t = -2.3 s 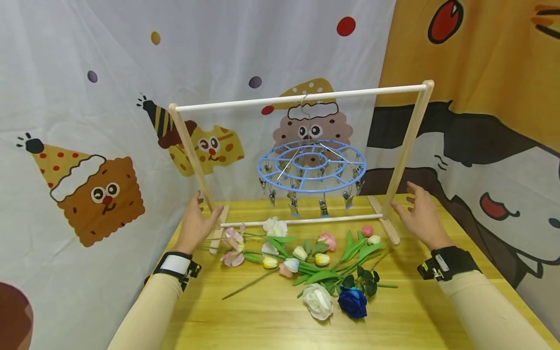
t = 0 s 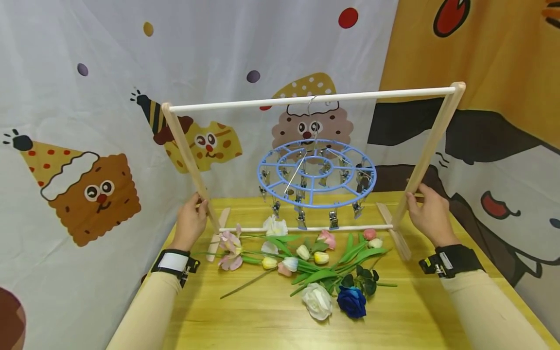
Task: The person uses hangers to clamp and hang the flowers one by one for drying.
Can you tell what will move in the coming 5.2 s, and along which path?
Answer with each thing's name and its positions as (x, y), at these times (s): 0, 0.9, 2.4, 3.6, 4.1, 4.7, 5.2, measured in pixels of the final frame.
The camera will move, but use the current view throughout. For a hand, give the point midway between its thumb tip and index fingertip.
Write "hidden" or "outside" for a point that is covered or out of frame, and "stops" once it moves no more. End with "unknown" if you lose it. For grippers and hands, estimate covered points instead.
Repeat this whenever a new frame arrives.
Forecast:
blue rose: (354, 294) (354, 294) (348, 298) (339, 283) (346, 287) (346, 290) (347, 296)
left hand: (208, 201) (208, 207) (288, 261) (345, 280) (336, 264) (338, 258) (349, 271)
right hand: (414, 188) (415, 203) (373, 268) (367, 264) (363, 256) (363, 255) (362, 261)

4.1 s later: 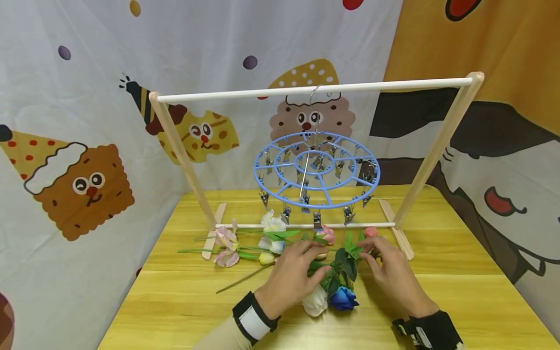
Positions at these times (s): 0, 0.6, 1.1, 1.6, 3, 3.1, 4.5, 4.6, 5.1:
blue rose: (344, 286) (344, 288) (345, 293) (342, 291) (341, 276) (342, 274) (331, 257) (331, 257) (324, 256)
left hand: (334, 261) (337, 255) (347, 267) (349, 265) (337, 239) (336, 236) (338, 220) (338, 220) (330, 219)
right hand: (362, 253) (362, 252) (361, 258) (361, 243) (381, 228) (384, 226) (363, 214) stops

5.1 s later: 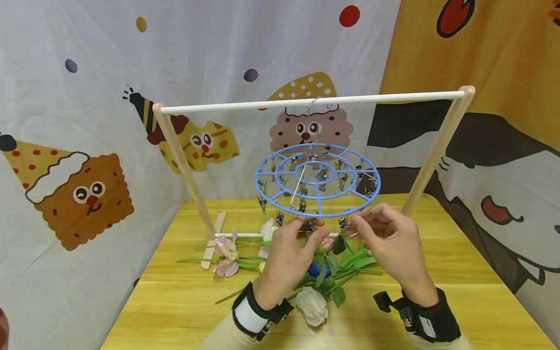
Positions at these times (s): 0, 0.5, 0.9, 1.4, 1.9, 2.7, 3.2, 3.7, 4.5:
blue rose: (324, 263) (318, 265) (311, 264) (303, 261) (303, 261) (300, 260) (301, 260) (303, 258) (284, 255)
left hand: (329, 227) (315, 225) (314, 229) (311, 227) (312, 226) (313, 226) (313, 226) (314, 227) (307, 223)
right hand: (358, 223) (352, 225) (348, 228) (346, 229) (345, 230) (341, 230) (340, 229) (341, 228) (342, 237)

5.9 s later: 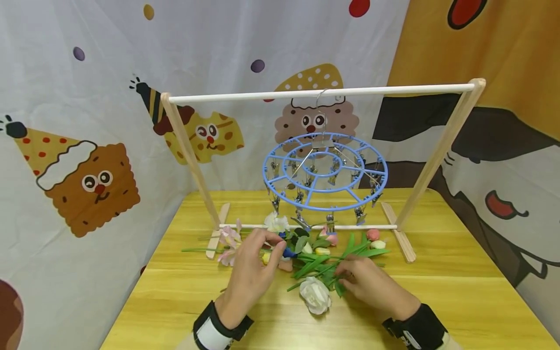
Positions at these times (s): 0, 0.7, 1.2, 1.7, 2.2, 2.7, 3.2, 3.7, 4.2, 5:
white rose: (316, 294) (316, 294) (331, 288) (329, 280) (328, 277) (327, 274) (323, 267) (323, 267) (322, 274) (337, 263)
left hand: (288, 245) (317, 272) (332, 279) (328, 276) (324, 276) (320, 272) (315, 268) (320, 267) (325, 266) (342, 235)
right hand: (340, 284) (336, 285) (335, 282) (335, 277) (335, 274) (350, 260) (361, 236) (367, 233) (379, 227) (381, 220)

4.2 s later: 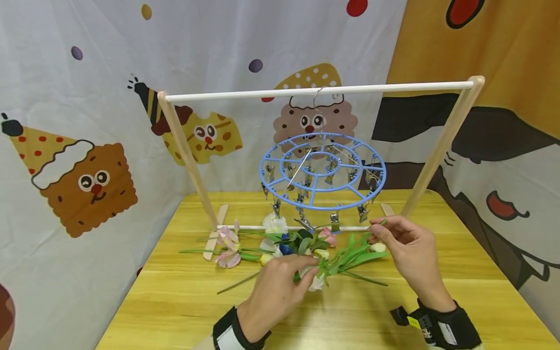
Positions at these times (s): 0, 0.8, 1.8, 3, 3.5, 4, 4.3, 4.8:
white rose: (319, 275) (335, 265) (329, 253) (310, 246) (307, 244) (305, 242) stops
left hand: (323, 267) (339, 236) (326, 229) (317, 222) (305, 221) stops
right hand: (378, 227) (379, 220) (359, 222) (347, 222) (350, 219) (346, 220) (342, 222) (340, 222)

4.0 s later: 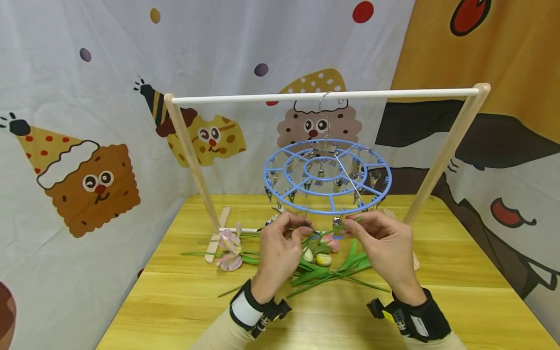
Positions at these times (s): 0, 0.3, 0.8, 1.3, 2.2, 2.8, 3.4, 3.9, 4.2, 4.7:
white rose: (314, 245) (312, 245) (310, 245) (317, 247) (299, 245) stops
left hand: (309, 227) (312, 227) (312, 227) (318, 225) (308, 219) (300, 219) (293, 227) (301, 245) (311, 252) (335, 268)
right hand: (350, 224) (347, 226) (344, 226) (347, 225) (353, 235) (359, 252) (357, 275) (355, 285) stops

